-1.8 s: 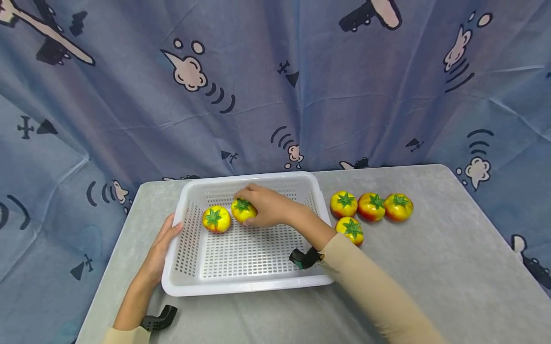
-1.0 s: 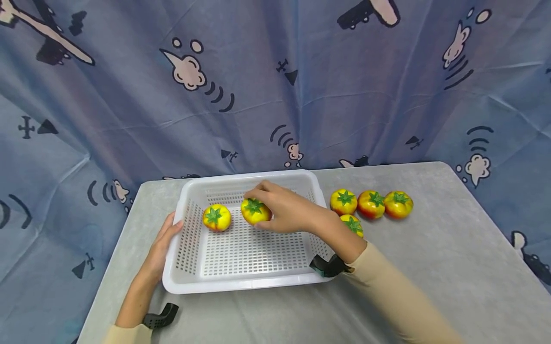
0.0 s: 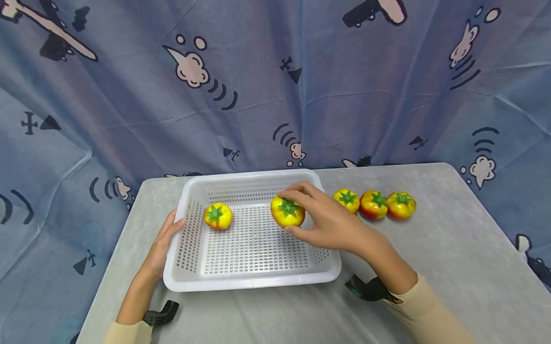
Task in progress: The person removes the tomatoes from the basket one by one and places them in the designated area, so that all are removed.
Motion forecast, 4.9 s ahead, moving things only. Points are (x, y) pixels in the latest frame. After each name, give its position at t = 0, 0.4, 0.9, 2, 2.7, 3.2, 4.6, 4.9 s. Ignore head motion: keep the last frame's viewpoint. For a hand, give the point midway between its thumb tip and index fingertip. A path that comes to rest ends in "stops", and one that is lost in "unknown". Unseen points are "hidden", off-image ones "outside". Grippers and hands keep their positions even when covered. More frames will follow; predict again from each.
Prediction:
yellow-red tomato: (288, 210) (305, 211) (325, 215) (365, 218) (383, 226) (383, 231) (379, 231) (378, 231)
right hand: (291, 213) (309, 212) (329, 216) (369, 218) (387, 225) (387, 230) stops

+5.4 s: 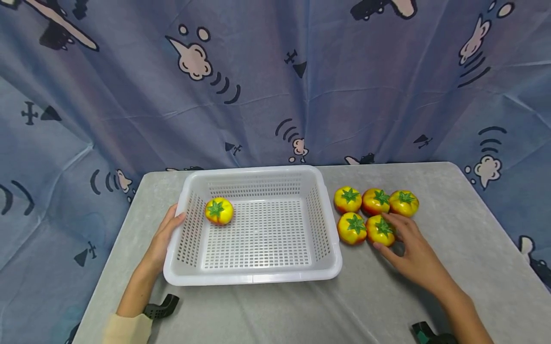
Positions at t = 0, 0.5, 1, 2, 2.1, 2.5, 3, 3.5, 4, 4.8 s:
right hand: (386, 229) (386, 225) (374, 216) (342, 207) (338, 206) (325, 203) (310, 202) (297, 202) (284, 200) (258, 199)

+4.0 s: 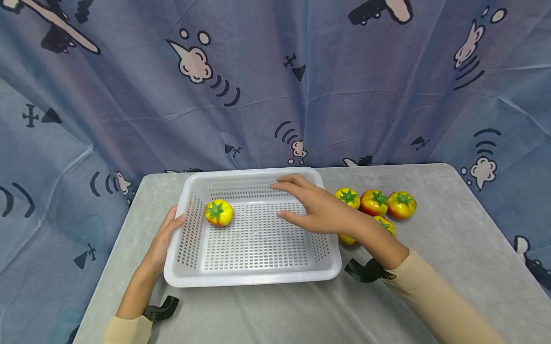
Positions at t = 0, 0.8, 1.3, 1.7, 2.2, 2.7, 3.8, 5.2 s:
yellow-red tomato: (219, 213) (219, 213) (219, 213) (219, 213) (219, 213) (218, 213) (218, 216) (242, 212)
right hand: (283, 201) (258, 200) (247, 203) (238, 206) (225, 210) (222, 211) (225, 215) (244, 213)

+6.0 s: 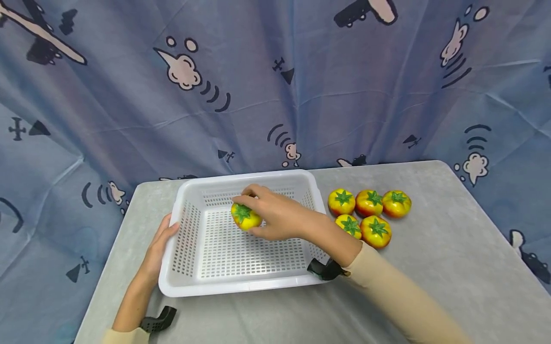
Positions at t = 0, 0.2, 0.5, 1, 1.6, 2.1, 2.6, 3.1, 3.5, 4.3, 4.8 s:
yellow-red tomato: (246, 214) (251, 213) (259, 211) (276, 208) (292, 207) (303, 204) (323, 206) (344, 208) (363, 208) (381, 214) (392, 216)
right hand: (251, 216) (254, 215) (263, 212) (280, 209) (296, 209) (308, 205) (329, 207) (348, 209) (366, 207) (385, 212) (395, 216)

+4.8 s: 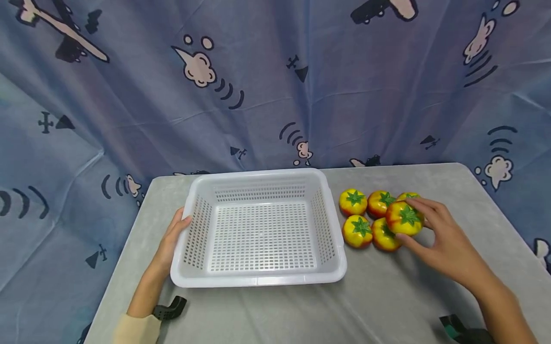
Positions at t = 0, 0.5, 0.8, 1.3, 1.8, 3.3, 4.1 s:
yellow-red tomato: (405, 219) (415, 224) (420, 226) (423, 234) (420, 236) stops
right hand: (409, 219) (420, 222) (425, 224) (428, 233) (424, 233) (437, 223) (445, 206)

